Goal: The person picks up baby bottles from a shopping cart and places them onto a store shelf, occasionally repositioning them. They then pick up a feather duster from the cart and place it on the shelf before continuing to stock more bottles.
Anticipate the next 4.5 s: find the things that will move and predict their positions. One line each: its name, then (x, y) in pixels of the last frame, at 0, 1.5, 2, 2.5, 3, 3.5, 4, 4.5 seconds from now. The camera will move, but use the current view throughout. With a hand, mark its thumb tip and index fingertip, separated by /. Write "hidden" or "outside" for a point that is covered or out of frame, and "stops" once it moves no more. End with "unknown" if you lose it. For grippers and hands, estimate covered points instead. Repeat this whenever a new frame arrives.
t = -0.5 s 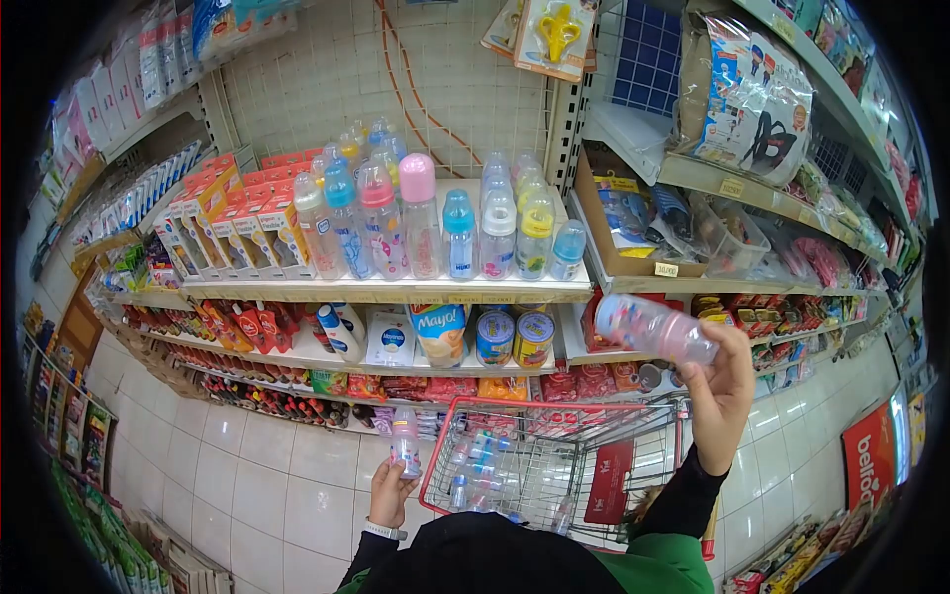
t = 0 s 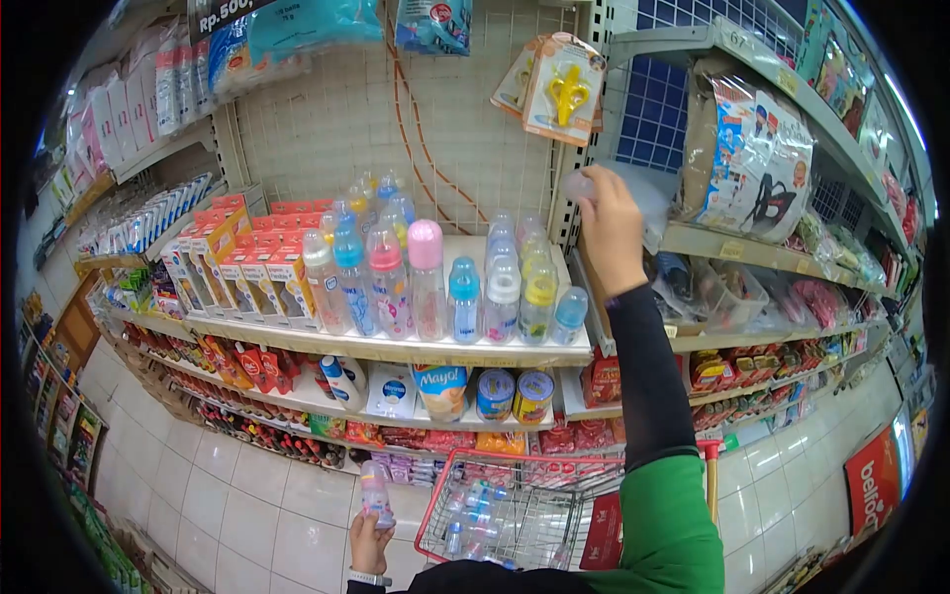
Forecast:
clear baby bottle with pink print: (612, 193) (528, 224) stops
pale pink baby bottle: (376, 495) (351, 517) (448, 451) (498, 148) (513, 188) (525, 208) stops
left hand: (372, 514)/(377, 509) (357, 532)/(350, 522) (448, 495)/(416, 439) (451, 482)/(436, 451) (429, 536)/(429, 515) (427, 537)/(425, 518) (426, 540)/(424, 525) (433, 536)/(424, 515)
right hand: (585, 200)/(589, 172) (531, 192)/(524, 175) (498, 446)/(469, 412) (531, 166)/(514, 140) (520, 176)/(511, 162) (532, 197)/(521, 189) (530, 197)/(522, 190) (525, 170)/(512, 159)

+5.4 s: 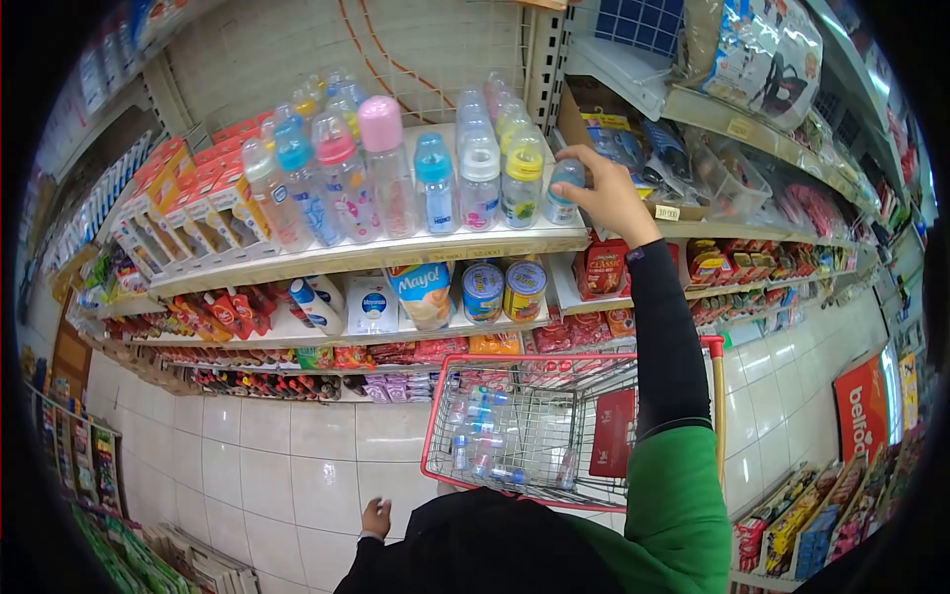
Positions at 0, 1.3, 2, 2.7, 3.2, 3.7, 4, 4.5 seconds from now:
left hand: (389, 501)/(380, 498) (406, 534)/(399, 538) (409, 533)/(401, 536) stops
right hand: (560, 190)/(562, 160) (558, 255)/(549, 242) (548, 255)/(538, 243) (554, 257)/(534, 246) (586, 247)/(572, 239) (578, 251)/(566, 247) (582, 252)/(564, 244) (583, 259)/(570, 248)

